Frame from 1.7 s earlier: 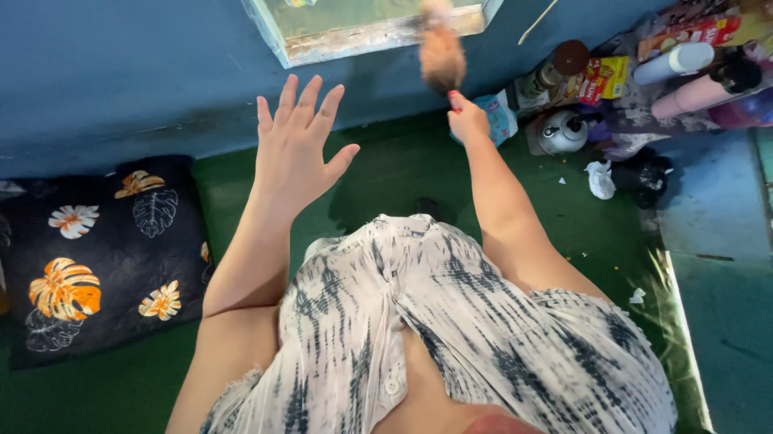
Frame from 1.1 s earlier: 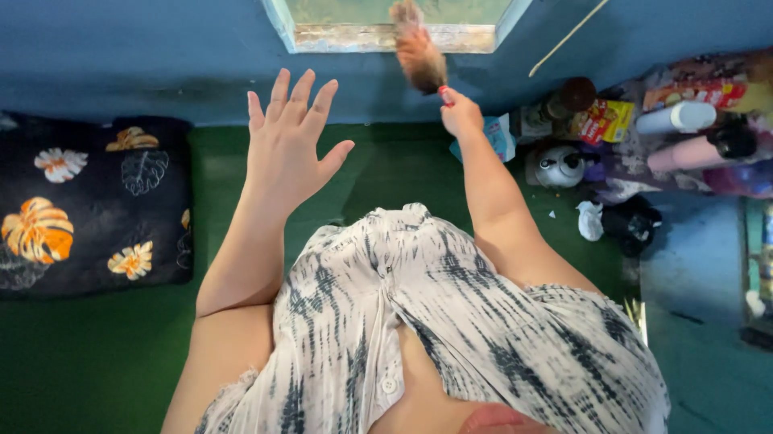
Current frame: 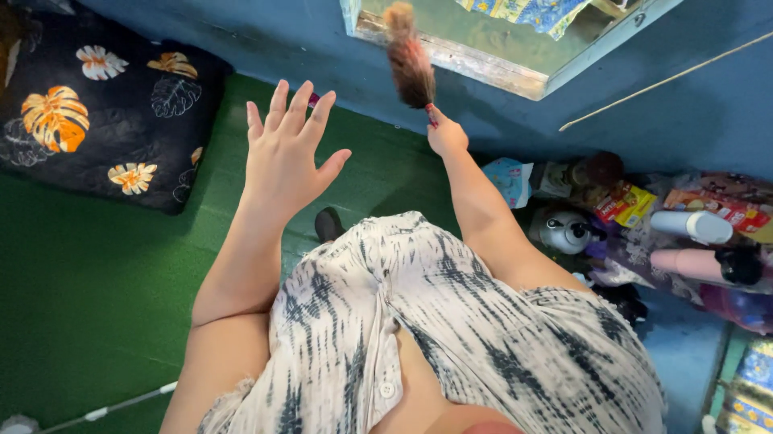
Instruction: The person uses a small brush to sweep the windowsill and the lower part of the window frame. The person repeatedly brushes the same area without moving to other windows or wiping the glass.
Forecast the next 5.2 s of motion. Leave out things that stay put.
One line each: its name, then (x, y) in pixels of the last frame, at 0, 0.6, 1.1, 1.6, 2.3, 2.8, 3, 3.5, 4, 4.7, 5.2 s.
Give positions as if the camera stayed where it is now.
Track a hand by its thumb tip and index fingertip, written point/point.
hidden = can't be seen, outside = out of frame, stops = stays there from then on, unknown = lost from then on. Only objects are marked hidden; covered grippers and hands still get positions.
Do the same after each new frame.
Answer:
feather duster with red handle: (412, 70) (411, 88) (477, 119) (500, 96) (354, 18) (374, 37) (376, 43) (513, 105) (425, 103) (529, 118) (515, 114)
left hand: (345, 150)/(331, 94) (353, 158)/(353, 101) (347, 173)/(352, 119) (348, 165)/(343, 109) (334, 164)/(326, 109) (331, 157)/(323, 103) (328, 155)/(318, 100) (311, 164)/(296, 111) (325, 159)/(331, 105) (383, 161)/(394, 106) (406, 157)/(421, 103)
right hand: (435, 124)/(434, 105) (431, 152)/(432, 130) (449, 169)/(460, 151) (466, 141)/(477, 129) (354, 78)/(368, 46) (373, 84)/(386, 57) (381, 97)/(392, 69) (482, 154)/(494, 141) (432, 163)/(435, 143) (501, 174)/(515, 156) (501, 176)/(511, 160)

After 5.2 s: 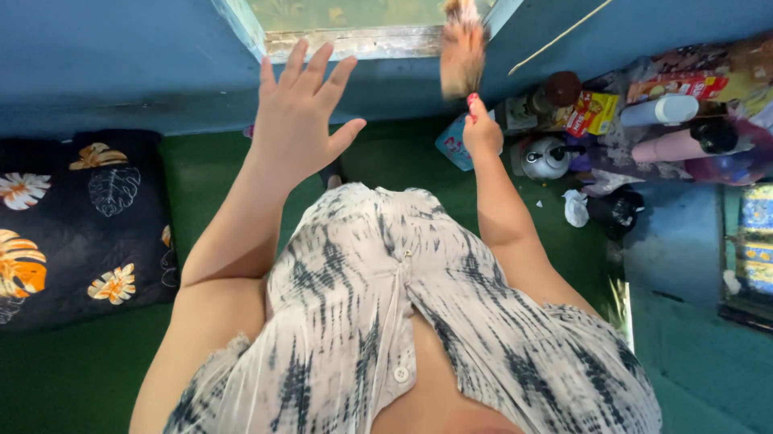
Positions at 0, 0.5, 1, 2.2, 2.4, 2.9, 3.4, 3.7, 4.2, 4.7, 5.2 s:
feather duster with red handle: (463, 58) (463, 75) (485, 40) outside outside outside outside outside outside (429, 54) (399, 35)
left hand: (359, 121)/(351, 58) (368, 96)/(370, 28) (361, 86)/(371, 14) (353, 112)/(356, 42) (326, 114)/(317, 43) (292, 109)/(272, 40) (309, 87)/(294, 15) (302, 70)/outside (268, 67)/outside (218, 112)/(183, 45) (135, 153)/(78, 98)
right hand: (469, 123)/(474, 105) (465, 132)/(473, 113) (457, 129)/(471, 109) (467, 94)/(489, 72) (460, 55)/(485, 34) outside (412, 8)/outside (441, 10)/outside (379, 60)/(378, 25) (429, 118)/(433, 96) (397, 92)/(401, 74)

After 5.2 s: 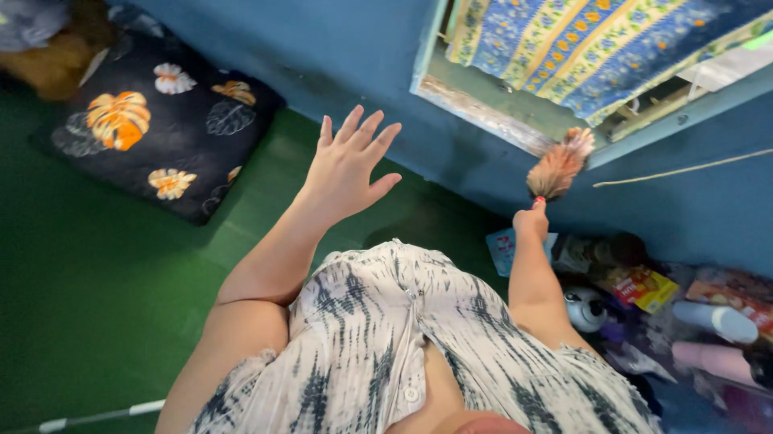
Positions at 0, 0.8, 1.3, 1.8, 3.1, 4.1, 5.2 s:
feather duster with red handle: (558, 169) (453, 116) (435, 105) (502, 139) (519, 190) (516, 186) (430, 113)
left hand: (398, 178)/(398, 126) (307, 208)/(288, 165) (302, 207)/(279, 164) (300, 206)/(278, 162) (288, 224)/(279, 176) (352, 231)/(356, 188) (375, 213)/(361, 172)
right hand: (530, 209)/(540, 197) (457, 160)/(462, 145) (445, 153)/(450, 140) (501, 179)/(504, 165) (499, 229)/(506, 219) (499, 240)/(510, 225) (431, 165)/(436, 142)

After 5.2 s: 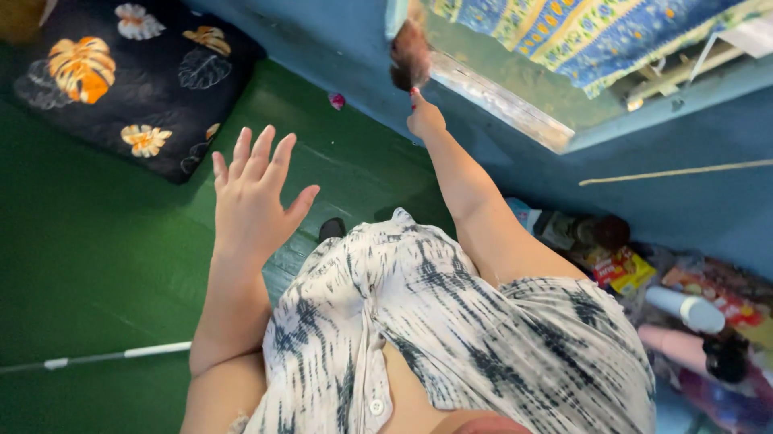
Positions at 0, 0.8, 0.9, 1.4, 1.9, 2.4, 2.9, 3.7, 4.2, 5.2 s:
feather duster with red handle: (411, 55) (550, 135) (547, 146) (503, 180) (435, 126) (387, 45) (383, 90) (476, 137) (446, 126) (542, 135)
left hand: (318, 185)/(293, 135) (321, 184)/(311, 133) (327, 186)/(326, 134) (347, 201)/(369, 158) (335, 193)/(346, 141) (315, 195)/(318, 143) (297, 192)/(294, 139) (330, 200)/(330, 148) (355, 213)/(363, 166) (370, 202)/(368, 153)
right hand: (412, 119)/(419, 91) (532, 175)/(541, 165) (534, 196)/(544, 186) (480, 239)/(497, 223) (417, 188)/(431, 170) (384, 116)/(400, 87) (389, 150)/(391, 136) (474, 202)/(482, 186) (450, 197)/(456, 170) (518, 185)/(529, 170)

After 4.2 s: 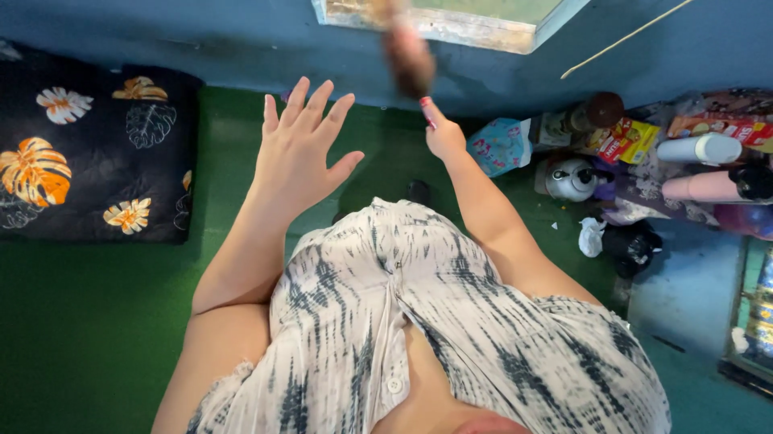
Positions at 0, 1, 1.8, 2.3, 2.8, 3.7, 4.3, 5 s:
feather duster with red handle: (408, 57) (505, 35) (437, 34) (467, 49) (454, 43) (390, 39) (537, 45) (534, 56)
left hand: (357, 155)/(348, 98) (367, 138)/(349, 81) (360, 140)/(343, 84) (366, 142)/(352, 86) (370, 147)/(355, 92) (371, 140)/(353, 86) (377, 137)/(360, 81) (386, 139)/(375, 82)
right hand: (435, 130)/(433, 100) (497, 95)/(503, 77) (474, 101)/(474, 81) (490, 105)/(491, 98) (449, 105)/(457, 90) (419, 98)/(417, 76) (512, 105)/(521, 95) (520, 123)/(526, 107)

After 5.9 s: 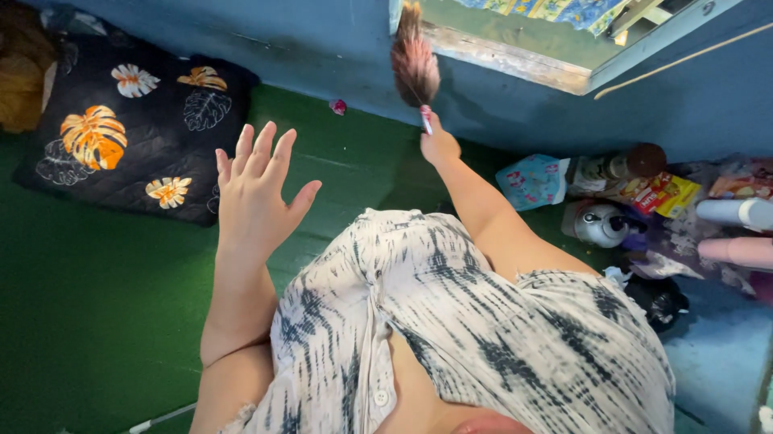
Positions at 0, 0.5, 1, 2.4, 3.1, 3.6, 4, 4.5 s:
feather duster with red handle: (415, 68) (507, 110) (458, 103) (459, 69) (527, 99) (571, 115) (478, 75) (438, 32)
left hand: (320, 180)/(292, 130) (302, 188)/(283, 135) (297, 191)/(281, 137) (312, 193)/(284, 143) (347, 206)/(330, 153) (388, 215)/(383, 162) (342, 209)/(318, 161) (326, 192)/(289, 150)
right hand: (424, 135)/(430, 113) (492, 175)/(506, 158) (430, 163)/(448, 147) (452, 132)/(459, 122) (526, 164)/(533, 153) (546, 178)/(564, 163) (471, 139)/(481, 119) (451, 87)/(454, 72)

